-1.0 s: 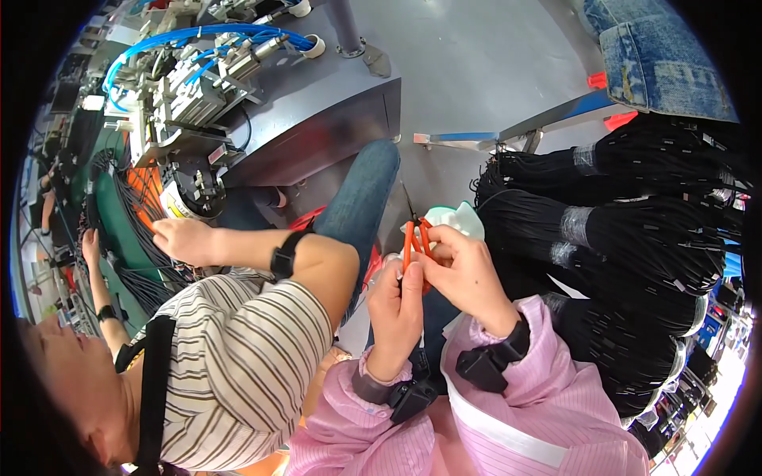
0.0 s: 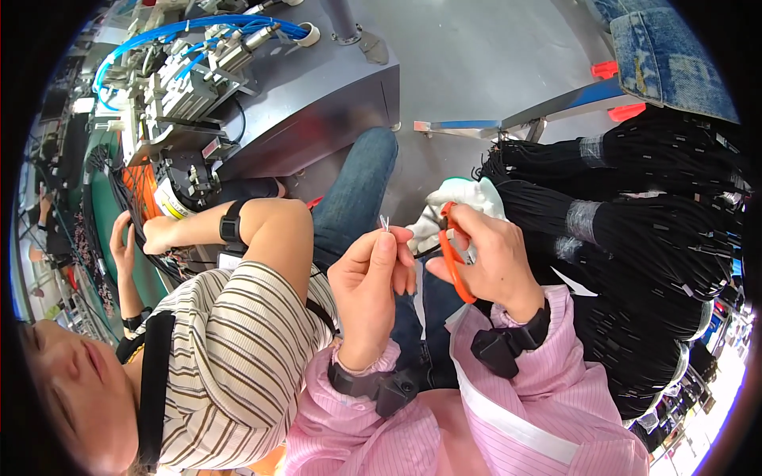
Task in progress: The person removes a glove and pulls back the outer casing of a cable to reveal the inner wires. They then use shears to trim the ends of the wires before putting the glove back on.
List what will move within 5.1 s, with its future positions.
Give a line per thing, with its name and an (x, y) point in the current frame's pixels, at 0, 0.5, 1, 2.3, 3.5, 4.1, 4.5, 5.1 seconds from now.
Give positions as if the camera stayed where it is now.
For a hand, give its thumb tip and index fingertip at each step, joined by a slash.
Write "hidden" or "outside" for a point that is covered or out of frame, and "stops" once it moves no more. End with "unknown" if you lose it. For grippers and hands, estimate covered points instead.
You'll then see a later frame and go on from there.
orange-handled shears: (452, 244) (435, 245) (435, 245) (372, 122) (315, 66) stops
black cable with exposed wires: (386, 230) (398, 232) (395, 231) hidden (433, 298) (384, 287) (385, 322) hidden
white work gloves: (462, 202) (462, 202) (462, 202) (462, 202) (462, 202) (462, 202) (462, 202) (468, 408)
left hand: (382, 237)/(409, 234) (398, 240)/(406, 231) (392, 235)/(409, 237) (390, 262)/(404, 266) (427, 310)/(436, 294) (414, 317)/(410, 296) (385, 332)/(392, 322) (440, 375)/(453, 358)
right hand: (434, 262)/(453, 222) (429, 277)/(441, 231) (428, 275)/(444, 234) (379, 143)/(393, 125) (442, 298)/(439, 284) (383, 298)/(390, 296) (393, 326)/(388, 336) (515, 417)/(497, 433)

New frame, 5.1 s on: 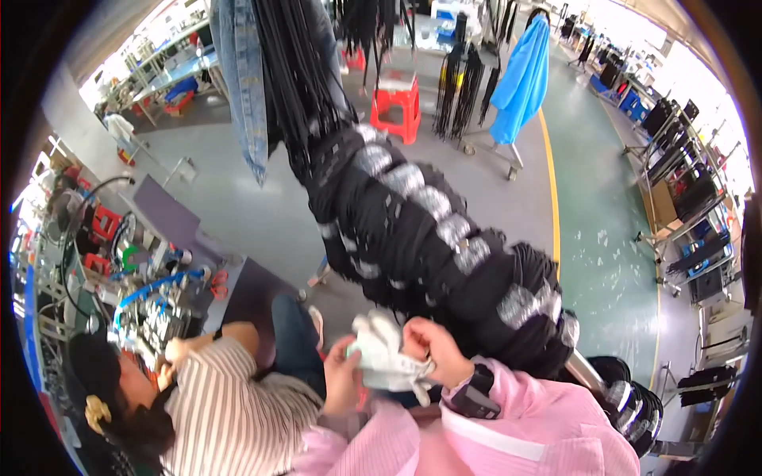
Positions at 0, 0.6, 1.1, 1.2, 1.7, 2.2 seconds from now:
white work gloves: (387, 353) (465, 404) (509, 431) (510, 437) (515, 465) outside
left hand: (357, 354)/(355, 339) (444, 398)/(450, 392) (475, 406)/(467, 413) (484, 409)/(477, 416) (519, 464)/(522, 462) outside
right hand: (411, 324)/(411, 343) (524, 401)/(522, 410) (558, 443)/(550, 450) (559, 452)/(551, 460) outside outside

